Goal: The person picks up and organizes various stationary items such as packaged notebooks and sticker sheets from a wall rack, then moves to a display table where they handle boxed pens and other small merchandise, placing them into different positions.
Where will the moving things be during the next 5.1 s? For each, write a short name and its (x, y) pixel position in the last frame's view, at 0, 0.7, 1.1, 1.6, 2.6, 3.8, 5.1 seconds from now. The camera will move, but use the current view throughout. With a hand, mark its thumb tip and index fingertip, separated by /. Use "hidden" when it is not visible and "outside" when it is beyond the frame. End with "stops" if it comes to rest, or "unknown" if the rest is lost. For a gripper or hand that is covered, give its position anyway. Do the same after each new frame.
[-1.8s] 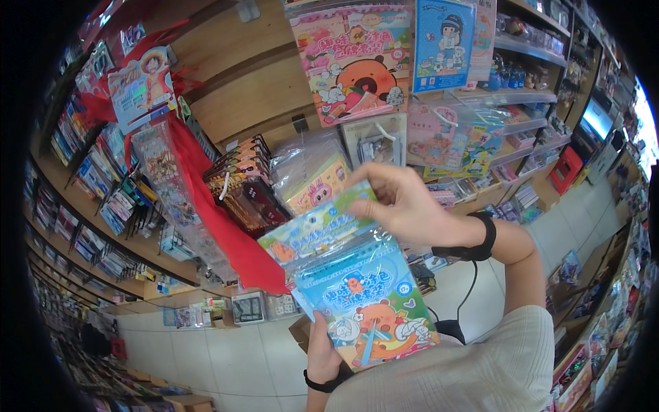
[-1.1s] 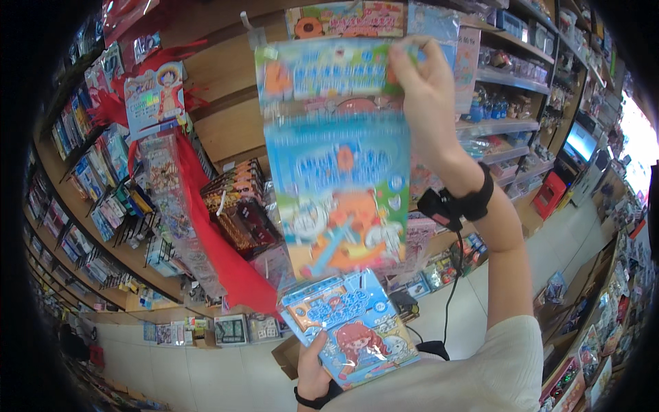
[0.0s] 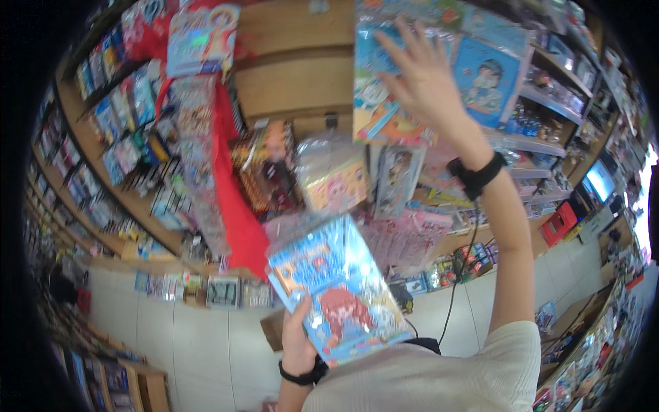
blue coloring pack with orange capybara: (396, 67) (399, 113) hidden hidden hidden hidden hidden
blue coloring pack with red-haired girl: (333, 286) (326, 254) (413, 100) (445, 53) (399, 104) (399, 104) hidden
blue coloring pack with pink bunny: hidden hidden (331, 262) (330, 260) (320, 276) (404, 115) (421, 65)
purple bunny coloring pack: hidden hidden hidden hidden hidden (358, 244) (333, 239)
left hand: (308, 298)/(313, 283) (331, 294)/(323, 281) (314, 283)/(301, 272) (309, 279)/(298, 268) (320, 297)/(311, 285) (350, 243)/(348, 232) (317, 256)/(303, 243)
right hand: (394, 69)/(389, 39) (341, 201)/(338, 161) (468, 42)/(469, 25) (492, 8)/(490, 0) (336, 205)/(331, 171) (452, 28)/(455, 17) (477, 3)/outside

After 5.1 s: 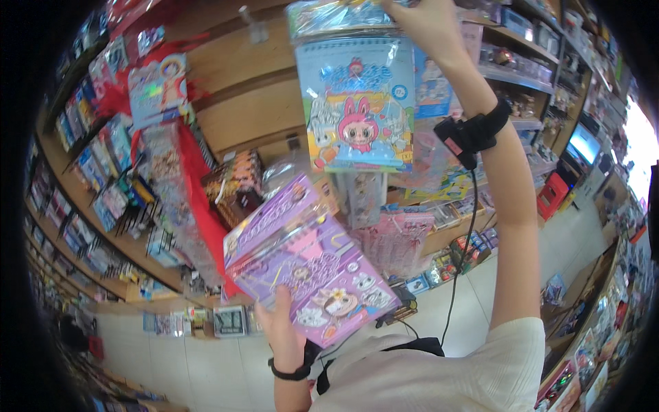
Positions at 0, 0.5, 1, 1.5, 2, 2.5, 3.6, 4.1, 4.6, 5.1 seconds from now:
blue coloring pack with pink bunny: (355, 82) (364, 69) (364, 69) hidden hidden hidden hidden hidden hidden hidden
purple bunny coloring pack: (309, 263) (337, 232) (357, 114) (346, 74) (334, 88) (334, 88) (334, 88) (334, 88) (334, 88) hidden
left hand: (281, 286)/(271, 275) (313, 253)/(309, 241) (332, 78)/(331, 73) outside/(315, 0) (275, 134)/(268, 118) (301, 282)/(304, 277) (426, 314)/(428, 309) (486, 323)/(487, 322) (478, 326)/(479, 325) (447, 347)/(450, 342)
right hand: (396, 2)/outside (340, 140)/(330, 110) (393, 30)/(397, 5) outside (386, 86)/(382, 58) (341, 109)/(335, 77) (502, 303)/(504, 298) (505, 317)/(506, 314) (489, 319)/(490, 314) (468, 330)/(468, 322)

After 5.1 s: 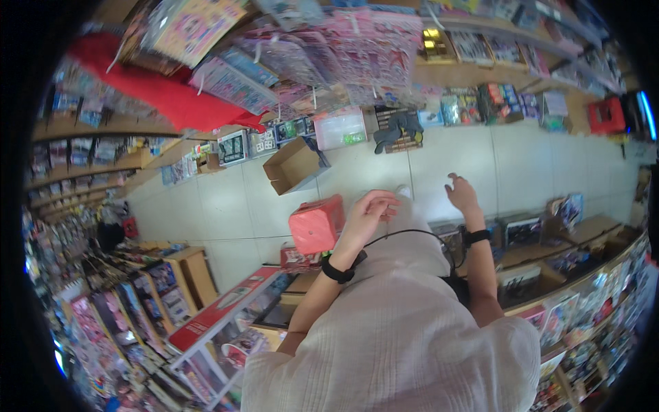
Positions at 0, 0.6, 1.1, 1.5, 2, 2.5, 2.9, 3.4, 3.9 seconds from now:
red magnetic dress-up pack with price tag: hidden (331, 363) (331, 363) (331, 363) (331, 363) (331, 363) (331, 362) (324, 368) (334, 383)
left hand: (386, 203)/(393, 197) (315, 303)/(313, 294) (392, 332)/(390, 323) (414, 347)/(410, 340) (411, 373)/(407, 368) (365, 377)/(363, 373) (364, 381)/(363, 376) unknown
right hand: (447, 187)/(450, 176) (372, 248)/(365, 240) (405, 250)/(396, 248) (401, 276)/(391, 275) (394, 312)/(387, 310) (318, 351)/(314, 349) (312, 356)/(309, 348) (300, 363)/(300, 361) (295, 377)/(299, 378)

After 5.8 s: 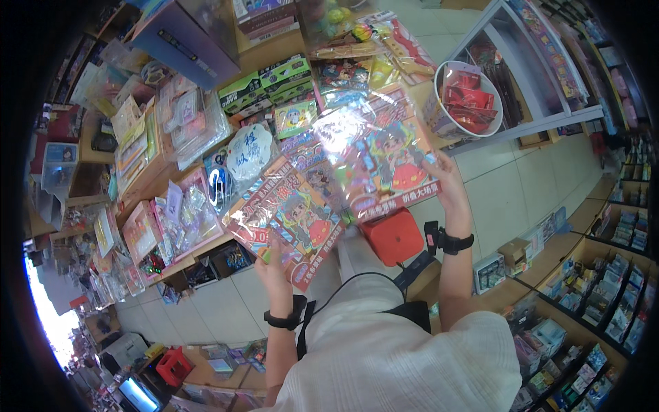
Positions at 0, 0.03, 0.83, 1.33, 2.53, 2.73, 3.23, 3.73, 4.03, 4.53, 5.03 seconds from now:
red magnetic dress-up pack with price tag: (286, 221) (286, 222) (300, 230) (302, 255) (314, 287) (319, 293) (315, 295) (332, 273) (352, 253) (391, 168) (374, 165)
white basket of red packets: (464, 101) (464, 101) (467, 101) (399, 113) (381, 155) (385, 141) (422, 126) (441, 114) stops
blue toy car in clear case: (218, 187) (218, 187) (218, 187) (218, 187) (218, 187) (218, 187) (218, 187) (218, 187) (218, 187) (218, 187) (225, 202)
left hand: (275, 243)/(278, 243) (275, 243)/(280, 242) (288, 254)/(285, 250) (288, 282)/(285, 279) (303, 313)/(298, 299) (305, 314)/(303, 302) (304, 317)/(302, 307) (318, 294)/(317, 282) (328, 265)/(334, 257) (290, 238)/(292, 230) (228, 226)/(212, 222)
right hand: (421, 168)/(419, 159) (418, 171)/(416, 162) (458, 130)/(470, 127) (389, 160)/(405, 159) (334, 209)/(338, 181) (340, 173)/(350, 141) (377, 163)/(391, 135) (421, 186)/(424, 177) (390, 256)/(394, 217) (416, 182)/(423, 145) (398, 175)/(400, 153)

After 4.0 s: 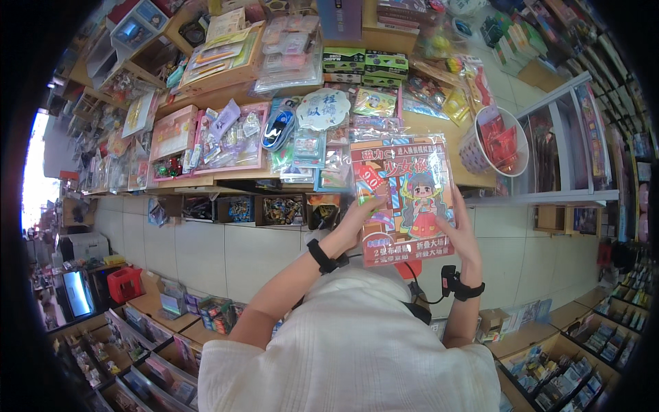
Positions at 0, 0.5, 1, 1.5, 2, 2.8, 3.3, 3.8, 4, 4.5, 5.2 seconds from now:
red magnetic dress-up pack with price tag: (404, 201) (459, 151) (429, 159) stops
blue toy car in clear case: (278, 129) (278, 129) (279, 130) (294, 150) (410, 203) (397, 206) (394, 210) (369, 224) (345, 225) (321, 162) (357, 136)
light blue keychain packet: (308, 147) (308, 147) (308, 147) (308, 147) (308, 147) (276, 164) (298, 187) (276, 179) (261, 179) (222, 179) (254, 159)
left hand: (382, 198)/(386, 199) (347, 170)/(349, 166) (279, 144)/(266, 134) (291, 165)/(287, 161) (317, 166)/(308, 160) (270, 164)/(272, 163) (288, 194)/(291, 190) (270, 190)/(272, 187) (253, 196)/(257, 190) (217, 193)/(221, 190) (247, 162)/(252, 164)
right hand: (438, 215)/(451, 185) (473, 170)/(490, 143) (445, 175)/(454, 158) (419, 182)/(424, 170) (404, 202)/(413, 190) (389, 205)/(399, 196) (385, 212)/(397, 199) (360, 210)/(369, 199) (332, 213)/(340, 202) (305, 141)/(309, 143) (344, 118)/(331, 123)

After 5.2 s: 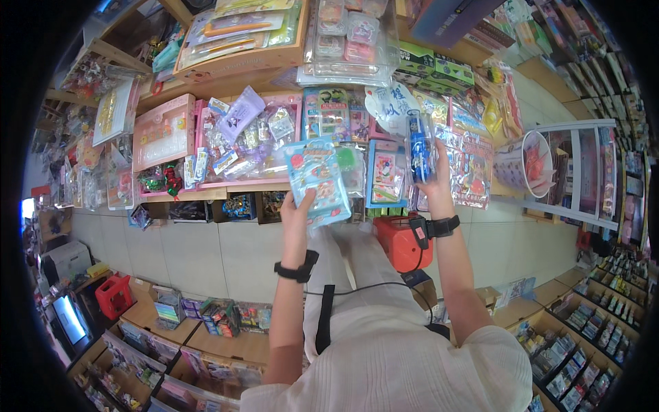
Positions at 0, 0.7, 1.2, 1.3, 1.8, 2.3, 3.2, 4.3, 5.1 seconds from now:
blue toy car in clear case: (420, 147) (416, 179) (404, 221) (402, 220) (393, 245) (414, 235) (451, 189) (485, 388) outside
purple cartoon sticker packs: (438, 175) (438, 175) (438, 175) (438, 175) (446, 167) (458, 168) (511, 178) (493, 373) outside
left hand: (311, 190)/(310, 188) (376, 144)/(367, 136) (405, 212)/(394, 202) (404, 213)/(394, 203) (394, 237)/(383, 227) (414, 226)/(406, 217) (461, 187)/(443, 174) (488, 390)/(494, 384) outside
right hand: (436, 139)/(417, 141) (436, 164)/(417, 163) (431, 201)/(428, 198) (436, 195)/(455, 182) (439, 192)/(469, 165) (461, 193)/(480, 168) (520, 215)/(526, 188) (461, 397)/(474, 405) outside

